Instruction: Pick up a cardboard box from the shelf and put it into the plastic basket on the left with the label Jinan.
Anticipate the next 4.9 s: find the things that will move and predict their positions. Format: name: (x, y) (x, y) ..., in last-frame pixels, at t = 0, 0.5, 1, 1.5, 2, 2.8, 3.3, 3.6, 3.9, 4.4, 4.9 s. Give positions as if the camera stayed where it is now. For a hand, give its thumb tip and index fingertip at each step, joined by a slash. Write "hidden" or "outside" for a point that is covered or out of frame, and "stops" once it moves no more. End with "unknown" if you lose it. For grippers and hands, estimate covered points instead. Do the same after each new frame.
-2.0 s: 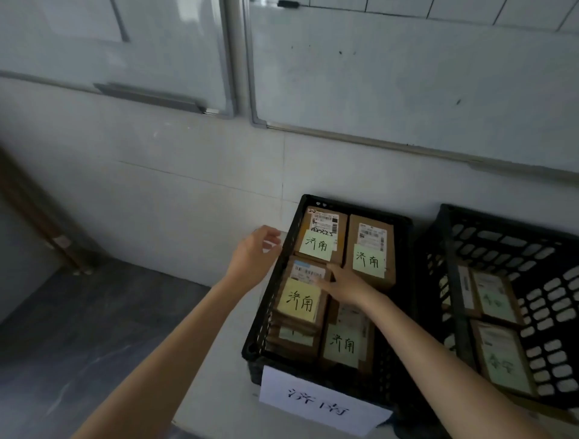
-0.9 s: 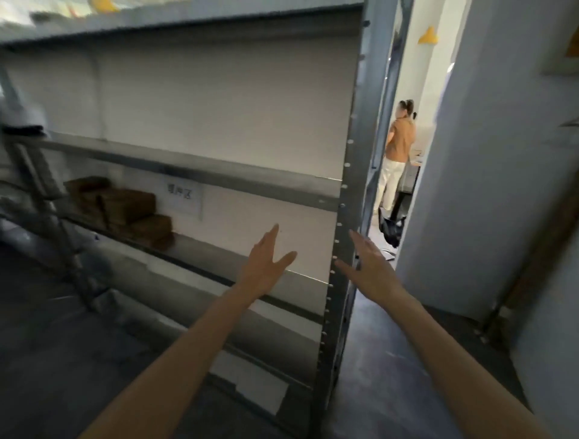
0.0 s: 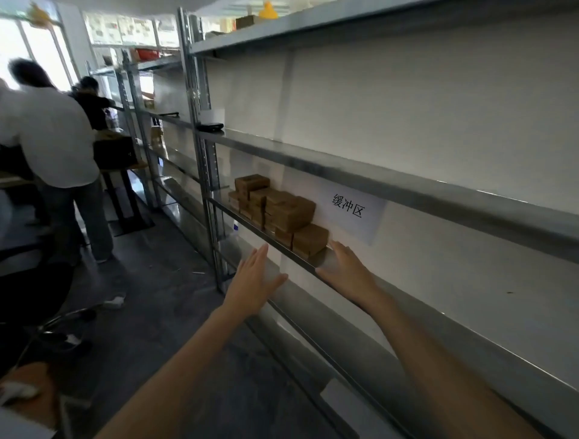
small cardboard box with pale green Jinan note: (310, 239) (310, 239) (310, 239) (316, 246) (319, 246) (366, 239) (527, 317) outside hidden hidden hidden
left hand: (287, 272)/(267, 241) (290, 231)/(277, 210) (299, 235)/(295, 218) (306, 243)/(302, 222) (310, 247)/(308, 226) (353, 230)/(358, 211) (498, 323)/(545, 293) outside unknown
right hand: (315, 268)/(330, 237) (299, 235)/(313, 218) (296, 238)/(318, 232) (297, 244)/(322, 231) (303, 247)/(324, 231) (340, 240)/(381, 221) (489, 328)/outside unknown

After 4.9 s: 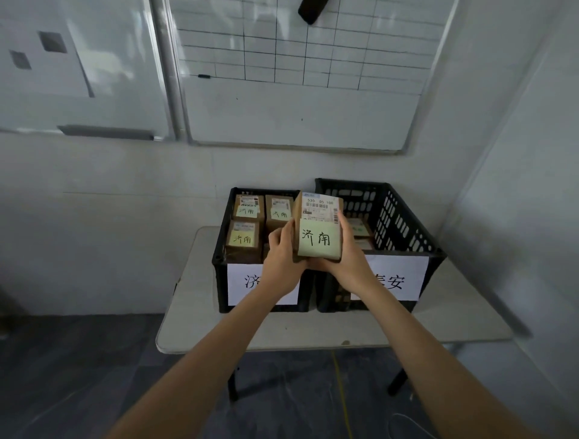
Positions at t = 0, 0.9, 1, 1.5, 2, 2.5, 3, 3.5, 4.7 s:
small cardboard box with pale green Jinan note: (318, 226) (290, 210) (288, 219) (274, 240) (272, 241) (273, 242) (274, 234) (274, 239) (274, 239)
left hand: (311, 257)/(292, 218) (269, 212)/(273, 206) (265, 211)/(268, 206) (250, 209)/(254, 204) (249, 207)/(252, 203) (250, 208)/(253, 205) (246, 200)/(248, 194) (168, 196)/(147, 186) unknown
right hand: (311, 258)/(340, 209) (281, 229)/(301, 190) (281, 238)/(297, 201) (269, 253)/(282, 223) (268, 256)/(280, 222) (267, 255)/(281, 223) (269, 232)/(277, 200) (199, 174)/(199, 153) unknown

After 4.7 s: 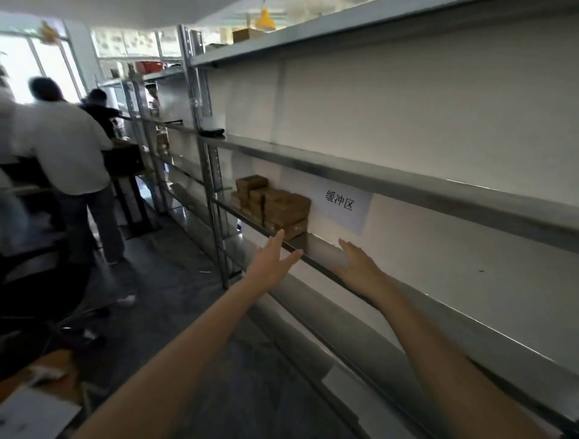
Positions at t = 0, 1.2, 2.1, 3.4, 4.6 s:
larger stained cardboard box with yellow Jinan note: (290, 210) (276, 190) (283, 194) (349, 232) hidden
left hand: (302, 249)/(282, 228) (271, 197)/(267, 185) (282, 212)/(284, 192) (360, 252)/(380, 221) unknown
right hand: (332, 264)/(339, 240) (276, 199)/(290, 185) (277, 215)/(298, 200) (331, 240)/(381, 218) unknown

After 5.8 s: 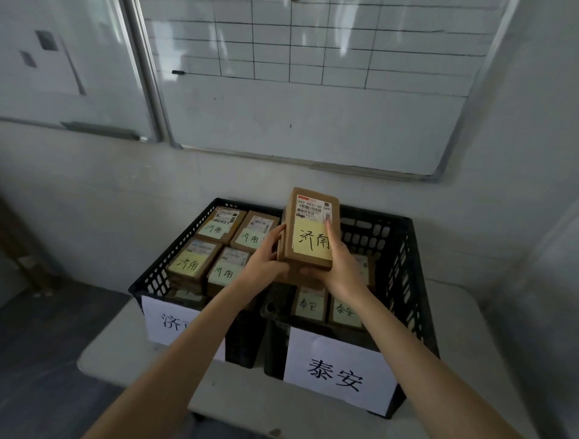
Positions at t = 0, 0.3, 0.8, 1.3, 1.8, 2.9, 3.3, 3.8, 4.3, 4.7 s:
larger stained cardboard box with yellow Jinan note: (310, 235) (258, 222) (192, 255) (182, 269) (185, 272) (182, 283) (182, 286) stops
left hand: (285, 273)/(289, 227) (211, 233)/(209, 216) (139, 223)/(135, 210) (134, 231)/(131, 220) (140, 235)/(140, 226) (148, 235)/(152, 228) (151, 237)/(156, 229) (152, 237)/(157, 230) (157, 234)/(163, 227) (124, 223)/(123, 216)
right hand: (300, 269)/(326, 213) (257, 254)/(273, 201) (211, 275)/(195, 232) (214, 274)/(186, 245) (216, 276)/(189, 249) (219, 279)/(186, 262) (217, 283)/(186, 265) (223, 279)/(187, 268) (215, 295)/(191, 260) (199, 224)/(195, 203)

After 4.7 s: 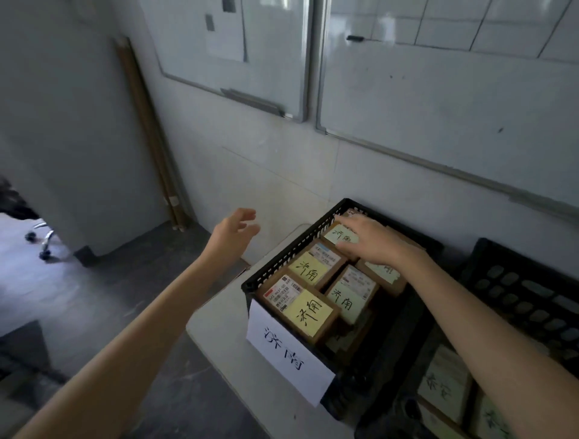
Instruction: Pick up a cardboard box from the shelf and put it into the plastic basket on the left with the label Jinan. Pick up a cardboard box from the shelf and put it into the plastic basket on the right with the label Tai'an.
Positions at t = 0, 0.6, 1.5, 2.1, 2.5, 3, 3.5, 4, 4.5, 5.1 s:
right hand: (335, 245)/(335, 214) outside unknown

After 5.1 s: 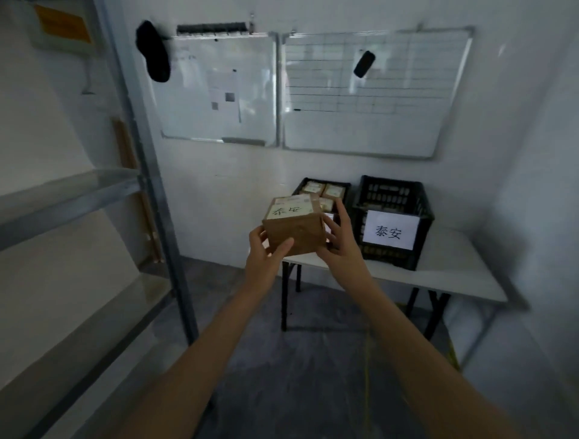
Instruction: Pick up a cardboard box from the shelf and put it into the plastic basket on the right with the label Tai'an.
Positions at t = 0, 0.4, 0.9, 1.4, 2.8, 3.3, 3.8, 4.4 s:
small cardboard box with pale green Tai'an note: (294, 224) (351, 196) (377, 178) (395, 173) (383, 193) (370, 202) (370, 200) (380, 184)
left hand: (291, 239)/(271, 223) (356, 219)/(334, 194) (379, 198)/(362, 176) (394, 189)/(382, 172) (372, 176)/(374, 174) (365, 179)/(367, 177) (364, 178)/(367, 176) (346, 163)/(334, 155)
right hand: (315, 247)/(337, 201) (353, 224)/(385, 185) (369, 193)/(398, 169) (386, 188)/(405, 163) (380, 199)/(390, 187) (370, 208)/(376, 194) (367, 207)/(378, 193) (364, 163)/(369, 155)

